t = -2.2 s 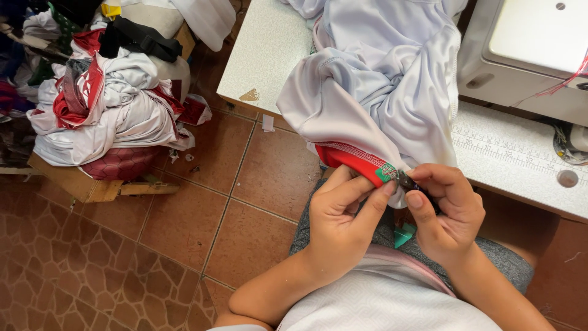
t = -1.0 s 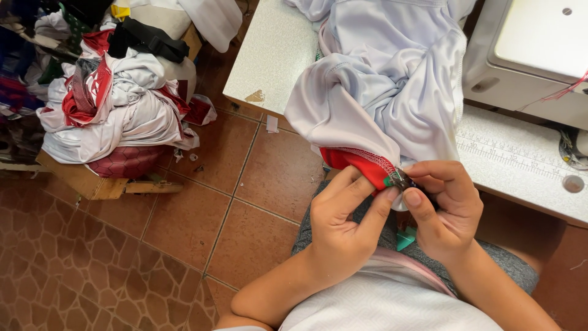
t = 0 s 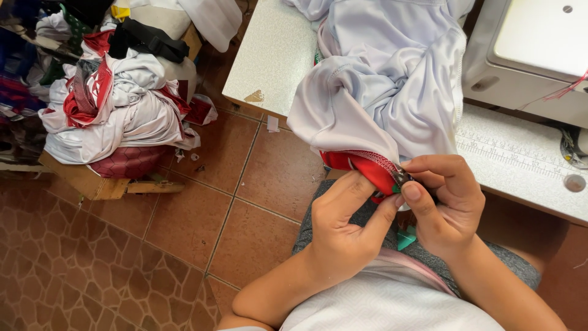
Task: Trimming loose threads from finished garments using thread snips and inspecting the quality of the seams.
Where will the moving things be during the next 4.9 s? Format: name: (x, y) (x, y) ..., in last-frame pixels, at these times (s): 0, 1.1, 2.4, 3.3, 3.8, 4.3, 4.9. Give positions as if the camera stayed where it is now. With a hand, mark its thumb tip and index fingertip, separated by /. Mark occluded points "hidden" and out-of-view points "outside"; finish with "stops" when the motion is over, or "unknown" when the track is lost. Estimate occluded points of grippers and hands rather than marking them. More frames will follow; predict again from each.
dark blue thread snips: (412, 184) (405, 184) (406, 182) (401, 179) (403, 176) stops
left hand: (397, 193)/(397, 185) (381, 187)/(383, 175) (387, 190)/(385, 175) (381, 186)/(378, 180) (391, 188)/(387, 175) (385, 184)/(380, 185) (389, 184)/(386, 169)
right hand: (412, 185)/(413, 169) (404, 186)/(403, 168) (402, 184)/(405, 167) (400, 181)/(416, 169) (403, 178)/(420, 168) (402, 177)/(421, 168) (402, 177)/(425, 165)

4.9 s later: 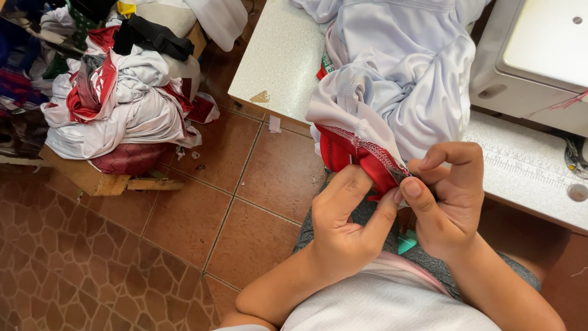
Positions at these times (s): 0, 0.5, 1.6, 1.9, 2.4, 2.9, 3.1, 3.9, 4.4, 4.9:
white jersey with red trim: (395, 86) (397, 85) (394, 85) (399, 84) (399, 59) (345, 9) (377, 39) (378, 87) (383, 87) (386, 86)
dark blue thread snips: (410, 178) (408, 175) (420, 170) (480, 195) (413, 148) outside (463, 60) (417, 199) (430, 198) (430, 191)
left hand: (396, 188)/(394, 173) (402, 192)/(397, 177) (413, 204)/(409, 189) (420, 205)/(425, 200) outside outside (341, 92)/(345, 71) (392, 192)/(393, 183) (409, 193)/(413, 181) (416, 193)/(420, 188)
right hand: (409, 182)/(432, 170) (413, 178)/(435, 166) (429, 175)/(448, 166) (458, 193)/(495, 182) (415, 159)/(428, 115) outside (480, 54)/(454, 79) (410, 199)/(420, 172) (421, 198)/(431, 183) (429, 195)/(434, 182)

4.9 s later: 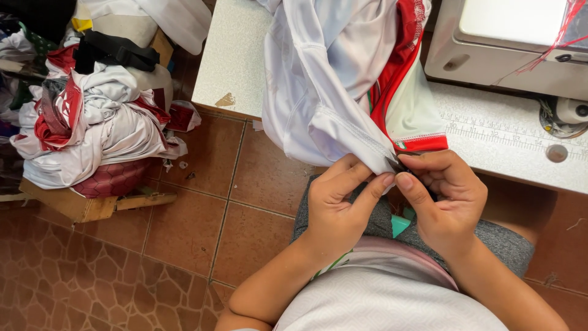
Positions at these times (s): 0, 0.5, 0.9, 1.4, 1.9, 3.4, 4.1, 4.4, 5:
white jersey with red trim: (342, 69) (339, 68) (341, 66) (340, 65) (339, 67) (320, 41) (311, 49) (303, 52) (291, 52)
dark blue thread snips: (405, 171) (402, 165) (401, 160) (399, 158) (397, 149) (441, 148) (338, 145) (332, 145) (320, 141)
left hand: (388, 177)/(392, 170) (388, 172)/(389, 170) (393, 170)/(392, 161) (388, 166)/(387, 168) (391, 165)/(388, 161) (281, 133)/(272, 133) (275, 140)/(254, 109) (269, 138)/(268, 129) (282, 154)/(279, 144)
right hand: (404, 175)/(409, 162) (403, 173)/(423, 160) (404, 164)/(430, 160) (403, 165)/(430, 154) (403, 153)/(430, 156) (449, 147)/(476, 135) (331, 149)/(354, 131) (325, 150)/(348, 132) (314, 147)/(338, 128)

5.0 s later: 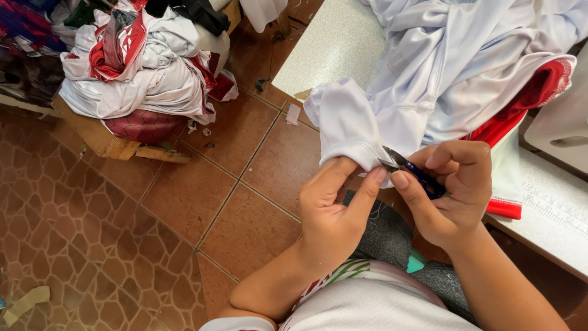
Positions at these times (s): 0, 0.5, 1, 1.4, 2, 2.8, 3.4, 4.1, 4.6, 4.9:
white jersey with red trim: (436, 78) (439, 79) (443, 75) (444, 76) (446, 77) (447, 78) (449, 79) (457, 97) (452, 86) (458, 85)
dark blue thread snips: (412, 170) (415, 172) (416, 170) (413, 161) (419, 168) (419, 166) (421, 167) (549, 211) (579, 249) outside
left hand: (379, 173)/(379, 162) (389, 177)/(391, 167) (396, 173)/(398, 164) (400, 174)/(406, 161) (401, 173)/(405, 157) (408, 175)/(411, 162) (407, 173)/(414, 159) (429, 203)/(414, 219) (391, 163)/(372, 64) (345, 137)/(380, 91)
right hand: (402, 174)/(438, 165) (407, 171)/(443, 165) (410, 172)/(445, 158) (417, 164)/(447, 163) (419, 173)/(453, 162) (420, 172)/(452, 162) (423, 171)/(454, 162) (569, 214)/(585, 209) outside outside

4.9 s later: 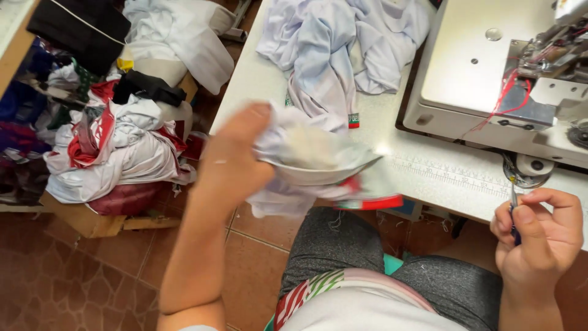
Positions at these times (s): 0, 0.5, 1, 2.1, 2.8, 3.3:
white jersey with red trim: (326, 101) (234, 113) (353, 83) (325, 95) (325, 103) (329, 92)
dark blue thread snips: (514, 213) (532, 229) (533, 232) (516, 235) (490, 224) (520, 226)
left hand: (259, 160)/(271, 120) (254, 52)/(245, 9) (316, 40)/(315, 42) (268, 163)/(264, 149) (290, 161)/(283, 164) (292, 89)/(271, 104)
right hand: (520, 207)/(531, 203) (538, 220)/(541, 219) (541, 224)/(544, 223) (524, 224)/(525, 221) (498, 218)/(498, 215) (524, 218)/(510, 235)

